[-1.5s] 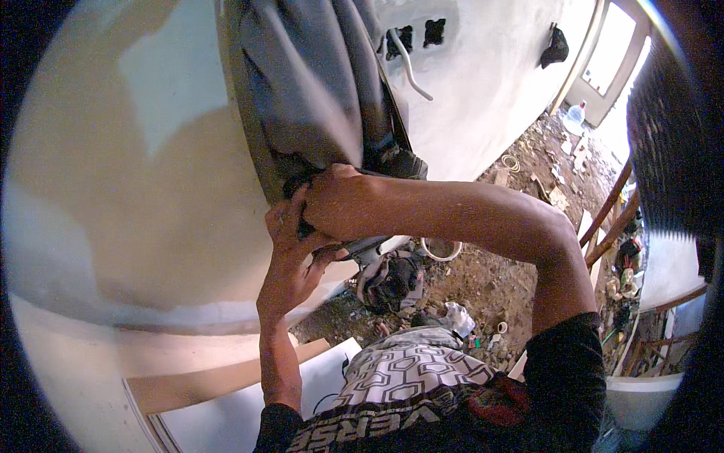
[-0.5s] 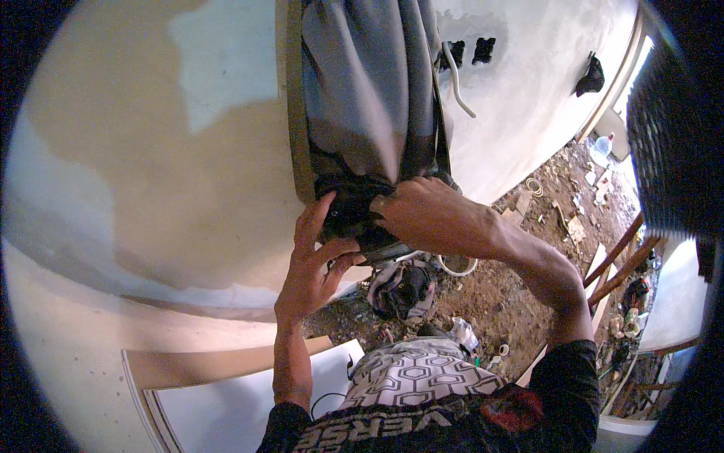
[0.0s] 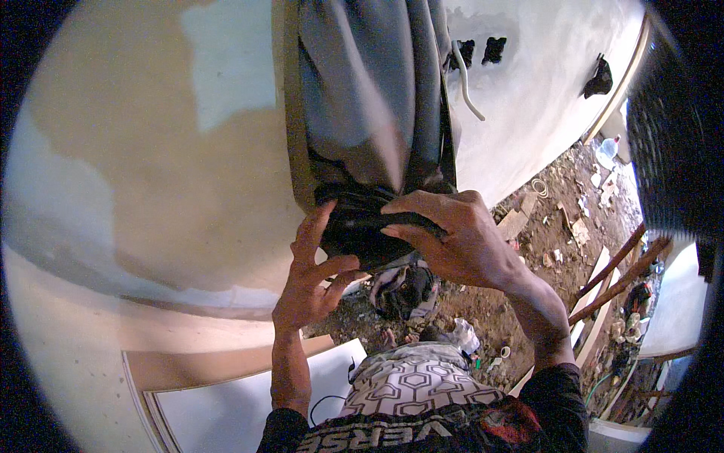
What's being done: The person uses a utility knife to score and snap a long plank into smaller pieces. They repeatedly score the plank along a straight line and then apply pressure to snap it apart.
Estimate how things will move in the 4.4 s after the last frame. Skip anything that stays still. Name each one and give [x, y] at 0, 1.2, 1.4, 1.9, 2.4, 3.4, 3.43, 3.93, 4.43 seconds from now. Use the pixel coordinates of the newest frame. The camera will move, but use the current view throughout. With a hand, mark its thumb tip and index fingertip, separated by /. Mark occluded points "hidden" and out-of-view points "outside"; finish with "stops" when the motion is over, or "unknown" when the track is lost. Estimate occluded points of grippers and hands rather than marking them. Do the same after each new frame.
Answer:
small black zippered bag: [371, 224] [369, 231] [372, 227] [388, 215] [381, 209] [381, 188] stops
left hand: [359, 275]/[358, 264] [358, 276]/[354, 266] [366, 277]/[359, 266] [385, 265]/[367, 240] [457, 211]/[450, 205] [274, 203]/[234, 207] [282, 219]/[243, 223] [340, 347]/[337, 344] [374, 364]/[367, 359]
right hand: [398, 232]/[396, 213] [377, 237]/[364, 222] [387, 246]/[372, 229] [429, 212]/[408, 202] [478, 193]/[457, 190] [473, 179]/[470, 154] [479, 201]/[479, 179] [428, 433]/[424, 433] outside

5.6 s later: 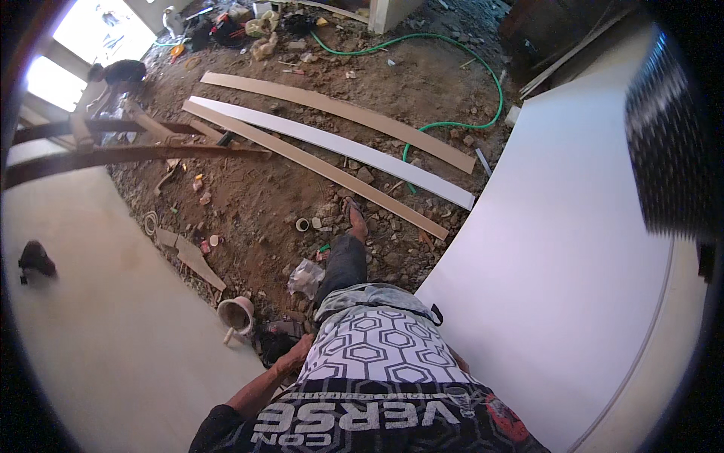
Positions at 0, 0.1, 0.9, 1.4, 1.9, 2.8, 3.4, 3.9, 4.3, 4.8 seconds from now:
left hand: [321, 348]/[316, 343] [318, 333]/[315, 329] [297, 210]/[303, 207] [331, 121]/[328, 128] [377, 41]/[375, 48] [319, 18]/[321, 22] [278, 10]/[282, 12] outside [264, 48]/[268, 47] [262, 78]/[259, 83]
right hand: [435, 365]/[436, 360] [436, 350]/[436, 346] [452, 219]/[452, 220] [474, 124]/[474, 127] [460, 42]/[462, 47] outside outside outside [235, 38]/[237, 37] [249, 77]/[248, 80]

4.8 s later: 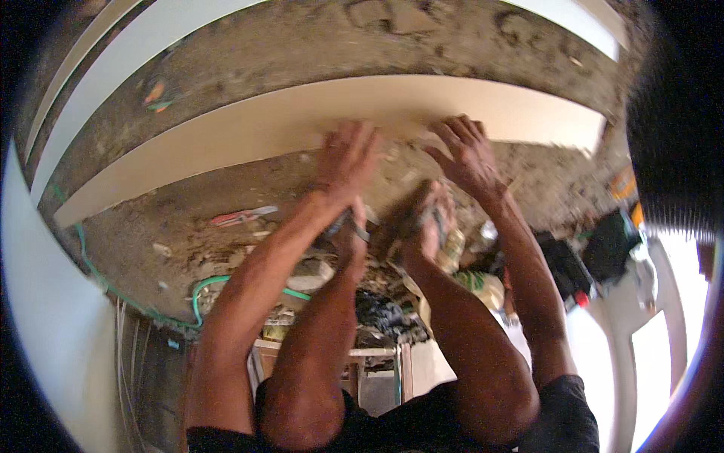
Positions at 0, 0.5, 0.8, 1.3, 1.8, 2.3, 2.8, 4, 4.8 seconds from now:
wide brown plasterboard plank: [249, 128] [188, 150] [184, 144] [234, 121] [245, 116] [255, 115] [245, 116] [259, 115] [259, 114]
left hand: [373, 157]/[376, 135] [365, 154]/[377, 132] [304, 154]/[303, 135] [307, 150]/[304, 131] [305, 147]/[301, 130] [349, 148]/[347, 129] [353, 140]/[350, 119] [343, 143]/[345, 127] [459, 129]/[464, 120]
right hand: [435, 149]/[434, 133] [436, 152]/[422, 137] [429, 150]/[418, 134] [411, 157]/[408, 135] [406, 155]/[402, 128] [409, 165]/[404, 137] [403, 159]/[401, 130] [420, 157]/[411, 132] [482, 147]/[480, 129]

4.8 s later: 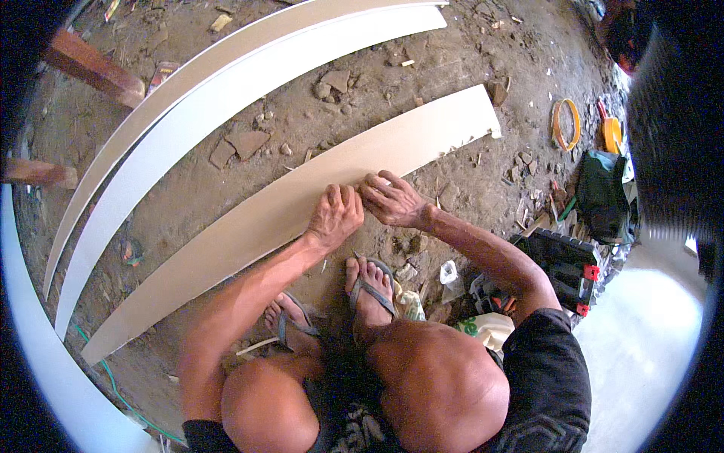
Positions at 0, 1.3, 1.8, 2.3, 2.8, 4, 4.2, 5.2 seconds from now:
wide brown plasterboard plank: [204, 258] [213, 258] [223, 254] [232, 237] [236, 235] [238, 232] [234, 233] [195, 270]
left hand: [345, 205]/[344, 195] [365, 209]/[363, 194] [361, 207]/[359, 195] [420, 169]/[419, 158] [422, 175]/[417, 169] [421, 172]/[421, 164] [421, 171]/[418, 167] [287, 253]/[285, 240]
right hand: [377, 208]/[364, 194] [387, 204]/[376, 183] [441, 172]/[429, 153] [434, 170]/[429, 153] [436, 170]/[429, 153] [482, 143]/[474, 123] [479, 138]/[472, 123] [446, 164]/[436, 147]

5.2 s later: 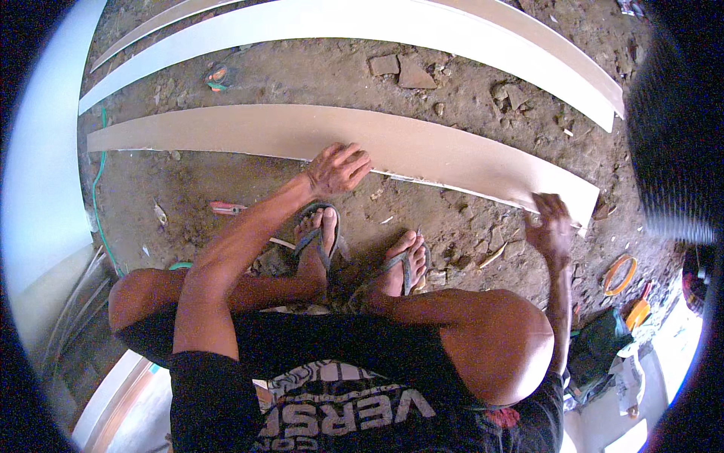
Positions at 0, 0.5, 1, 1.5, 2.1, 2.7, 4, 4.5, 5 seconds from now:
wide brown plasterboard plank: [266, 129] [218, 131] [221, 124] [239, 121] [238, 120] [231, 125] [202, 113] stops
left hand: [356, 175]/[364, 164] [361, 177]/[362, 167] [309, 167]/[311, 151] [316, 163]/[316, 155] [314, 164]/[315, 150] [308, 162]/[312, 149] [211, 145]/[210, 130] [211, 148]/[211, 137] [213, 147]/[211, 139]
right hand: [526, 213]/[530, 195] [386, 171]/[380, 161] [383, 172]/[379, 164] [369, 172]/[362, 158] [335, 170]/[321, 145] [340, 166]/[328, 151] [248, 144]/[245, 128] [243, 145]/[244, 127] [250, 144]/[242, 134]

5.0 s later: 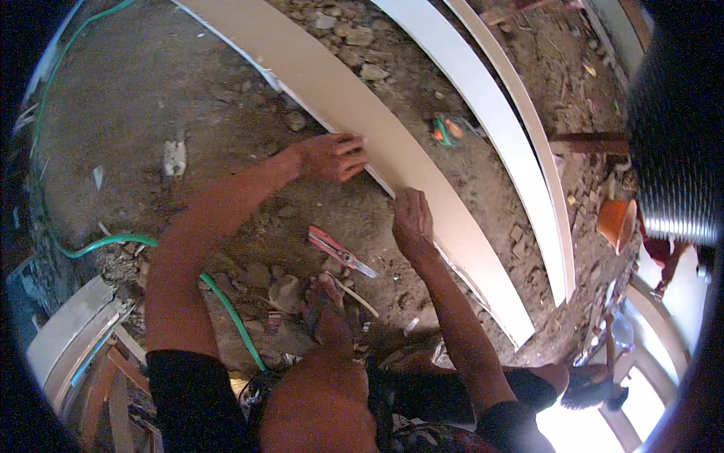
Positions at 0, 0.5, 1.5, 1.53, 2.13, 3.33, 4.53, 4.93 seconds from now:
wide brown plasterboard plank: [345, 108] [354, 111] [278, 39] [278, 39] [278, 39] [278, 39] [249, 40] [249, 38]
left hand: [355, 170]/[363, 161] [313, 140]/[311, 116] [61, 133]/[61, 127] [59, 130]/[60, 124] [56, 180]/[61, 178] outside outside outside
right hand: [395, 205]/[399, 191] [416, 204]/[426, 185] [316, 32]/[317, 21] [311, 33]/[312, 23] [351, 213]/[355, 219] [152, 5]/outside [159, 9]/outside [159, 8]/outside

